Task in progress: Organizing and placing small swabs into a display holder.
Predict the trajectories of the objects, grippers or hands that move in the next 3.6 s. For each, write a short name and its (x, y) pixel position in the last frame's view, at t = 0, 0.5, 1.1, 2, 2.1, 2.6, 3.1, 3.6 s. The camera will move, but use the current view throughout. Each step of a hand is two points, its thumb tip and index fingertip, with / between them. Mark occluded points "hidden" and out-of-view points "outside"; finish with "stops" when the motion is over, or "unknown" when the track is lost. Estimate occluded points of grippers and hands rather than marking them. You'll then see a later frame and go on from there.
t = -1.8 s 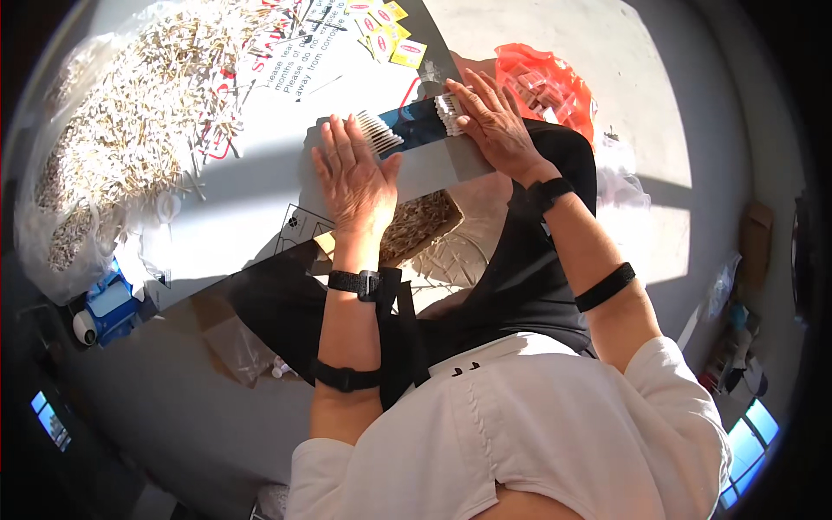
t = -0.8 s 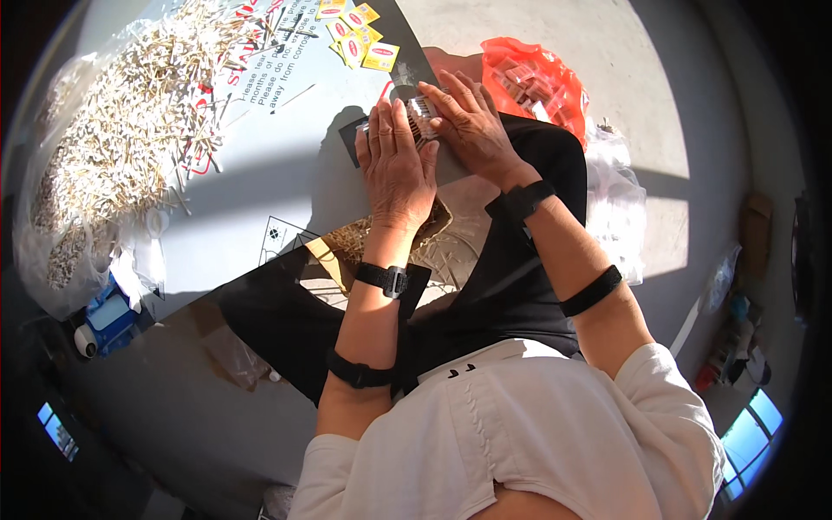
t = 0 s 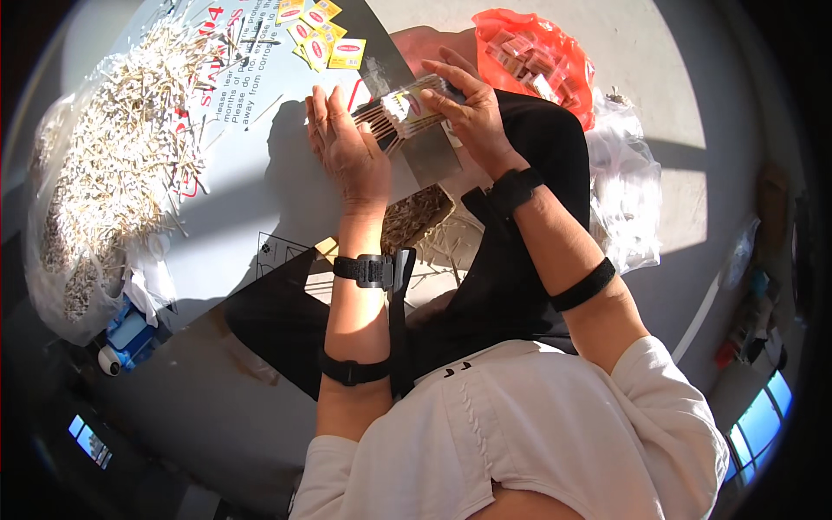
left hand: (360, 125)/(334, 85) (319, 120)/(288, 104) (339, 135)/(297, 110) (414, 148)/(356, 101) (412, 146)/(351, 100) (374, 160)/(359, 135) (373, 154)/(361, 140) (361, 152)/(360, 149)
right hand: (422, 94)/(421, 65) (439, 76)/(447, 53) (432, 82)/(435, 57) stops

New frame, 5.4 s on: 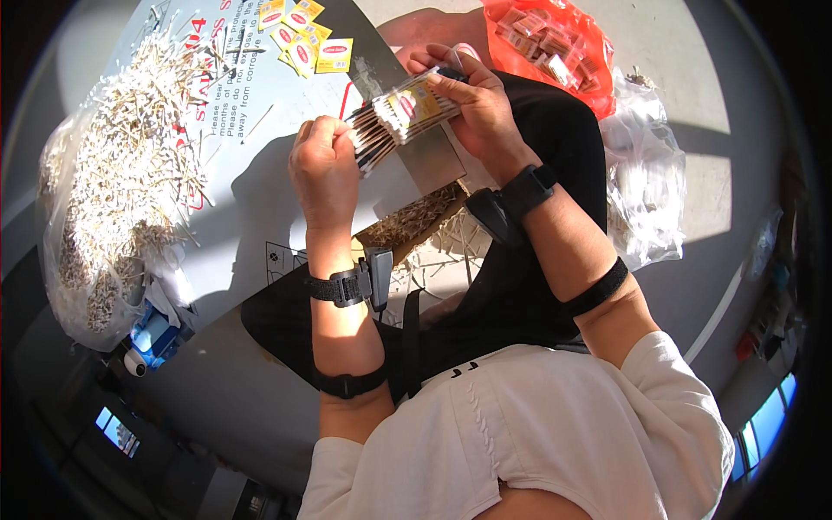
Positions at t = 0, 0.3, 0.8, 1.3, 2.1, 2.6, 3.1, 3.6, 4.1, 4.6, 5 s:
bunch of wooden cotton swabs: (373, 134) (373, 134) (376, 133) (376, 133) (377, 129) (398, 118) (405, 111) (427, 97) (433, 90) (446, 82) (447, 84)
small clear bag with yellow label: (415, 105) (414, 106) (418, 105) (416, 104) (413, 107) (417, 104) (419, 101) (432, 93) (435, 88) (449, 80) (450, 81)
left hand: (344, 135)/(345, 131) (349, 138)/(350, 134) (348, 133)/(346, 132) (341, 133)/(345, 130) (341, 108)/(325, 80) (312, 141)/(305, 111) (333, 129)/(315, 104) (352, 118)/(342, 86) (362, 138)/(352, 109) (342, 127)/(352, 103) (350, 121)/(365, 106)
right hand: (431, 75)/(428, 49) (431, 76)/(427, 49) (432, 77)/(429, 49) (431, 77)/(427, 49) (427, 77)/(425, 47) (432, 76)/(428, 48) (438, 77)/(433, 53) (438, 83)/(429, 57) (434, 92)/(441, 62) (426, 96)/(428, 71) (439, 76)/(438, 55)

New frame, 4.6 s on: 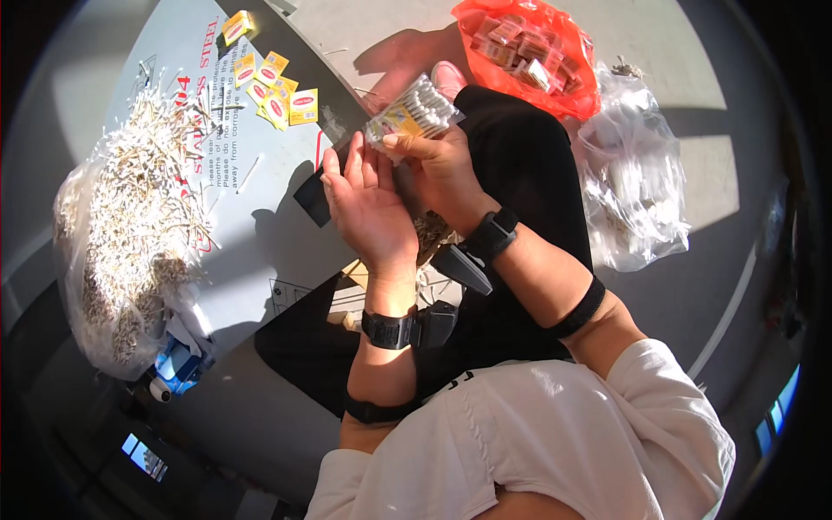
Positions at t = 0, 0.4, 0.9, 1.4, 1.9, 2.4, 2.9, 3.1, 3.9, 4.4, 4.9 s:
bunch of wooden cotton swabs: (410, 117) (412, 117) (416, 118) (420, 112) (429, 132) (370, 225) (341, 220) (342, 222) (325, 231) (339, 226) (331, 233)
small clear bag with yellow label: (412, 114) (415, 115) (419, 115) (421, 109) (429, 128) (369, 222) (341, 219) (341, 221) (324, 230) (339, 225) (331, 232)
left hand: (317, 176)/(329, 147) (323, 170)/(342, 148) (336, 161)/(352, 144) (326, 152)/(352, 129) (363, 186)/(361, 170) (349, 253)/(350, 250) (332, 226)/(327, 228) (332, 228)/(328, 231) (328, 225)/(316, 226) (339, 223)/(331, 218) (345, 215)/(335, 208)
right hand: (391, 134)/(392, 108) (402, 112)/(401, 90) (405, 111)/(403, 90) (400, 112)/(396, 93) (433, 110)/(406, 108) (356, 192)/(351, 205) (362, 218)/(345, 214) (359, 216)/(349, 216) (345, 225)/(345, 223) (347, 232)/(337, 218) (350, 234)/(336, 222)

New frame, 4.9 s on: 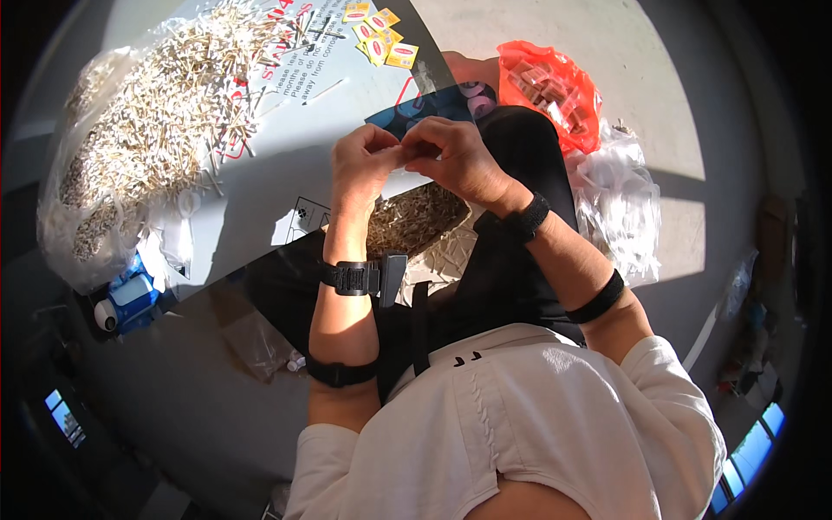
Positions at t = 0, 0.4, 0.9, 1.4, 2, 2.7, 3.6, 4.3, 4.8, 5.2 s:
small clear bag with yellow label: (398, 154) (391, 157) (396, 155) (398, 154) (400, 152) (402, 154) (404, 152) (421, 147) (401, 150) (401, 160)
left hand: (409, 149)/(399, 143) (376, 171)/(375, 150) (377, 165)/(376, 149) (396, 166)/(390, 146) (391, 167)/(385, 147) (395, 168)/(383, 159) (383, 164)/(385, 157) (407, 159)/(415, 141) (382, 155)/(380, 153) (379, 155)/(381, 150)
right hand: (412, 164)/(406, 147) (415, 158)/(410, 141) (410, 161)/(404, 148) (385, 159)/(395, 154) (406, 154)/(404, 137) (418, 154)/(409, 141) (418, 158)/(397, 132) (398, 166)/(387, 146) (400, 165)/(391, 142) (411, 153)/(408, 146)

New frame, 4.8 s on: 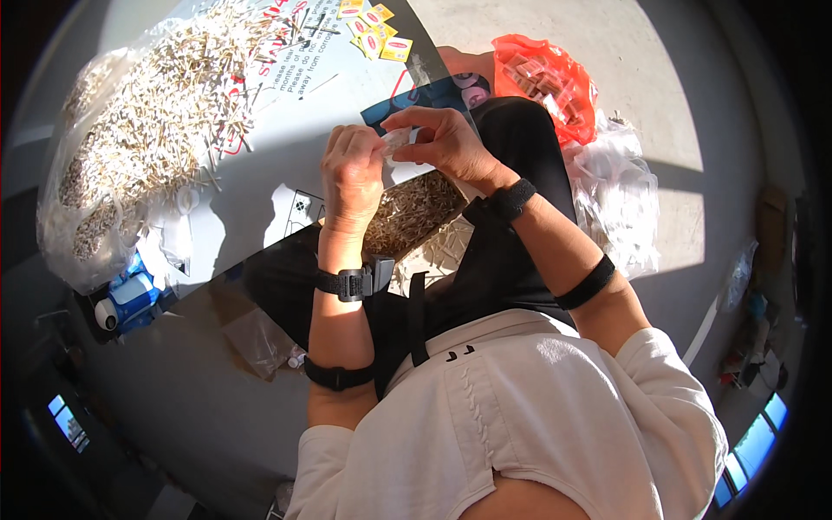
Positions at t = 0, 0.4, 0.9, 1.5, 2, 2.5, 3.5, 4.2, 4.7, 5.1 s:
bunch of wooden cotton swabs: (397, 142) (396, 153) (398, 154) (383, 148) (390, 154) (400, 156) (394, 158) (391, 147) (405, 144) (400, 145)
small clear bag with yellow label: (397, 140) (396, 150) (398, 153) (383, 147) (390, 152) (400, 155) (394, 157) (391, 146) (405, 142) (396, 151)
right hand: (396, 156)/(386, 133) (406, 144)/(404, 137) (398, 144)/(401, 136) (384, 128)/(396, 119) (395, 144)/(399, 135) (400, 138)/(405, 134) (408, 157)/(418, 145) (407, 143)/(413, 135) (392, 151)/(395, 147) (400, 145)/(405, 140)

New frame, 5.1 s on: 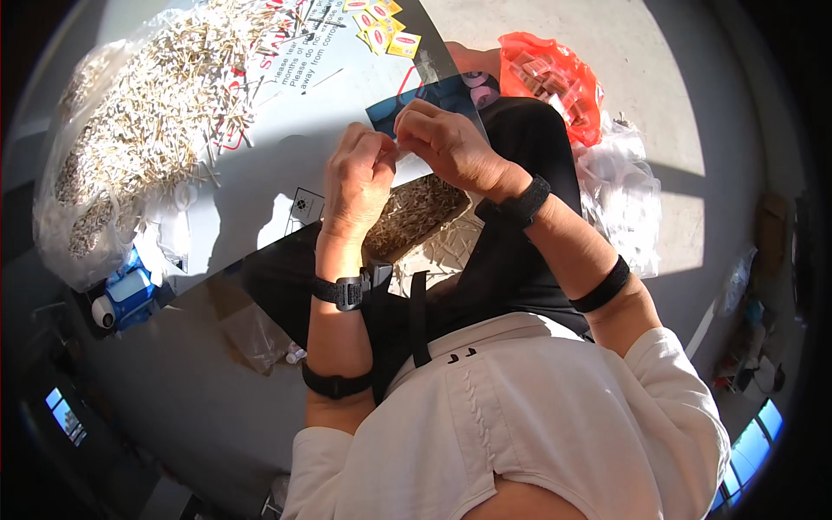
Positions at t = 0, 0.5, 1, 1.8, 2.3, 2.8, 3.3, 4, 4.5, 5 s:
bunch of wooden cotton swabs: (404, 145) (397, 147) (376, 150) (415, 253) (435, 279) (435, 276) (417, 287) (415, 278) (396, 274) (389, 169)
small clear bag with yellow label: (399, 151) (397, 145) (374, 148) (415, 254) (435, 280) (434, 278) (417, 288) (415, 279) (396, 276) (389, 171)
left hand: (385, 154)/(386, 148) (354, 162)/(354, 161) (384, 145)/(375, 161) (447, 263)/(412, 246) (481, 284)/(461, 278) (462, 298)/(427, 268) (455, 297)/(423, 285) (456, 284)/(438, 269) (438, 293)/(399, 259) (401, 170)/(394, 152)
right hand: (404, 145)/(409, 139) (415, 136)/(421, 130) (410, 174)/(415, 140) (421, 265)/(409, 230) (431, 287)/(424, 254) (433, 286)/(427, 255) (421, 295)/(414, 262) (412, 292)/(402, 261) (415, 289)/(397, 257) (401, 180)/(390, 160)

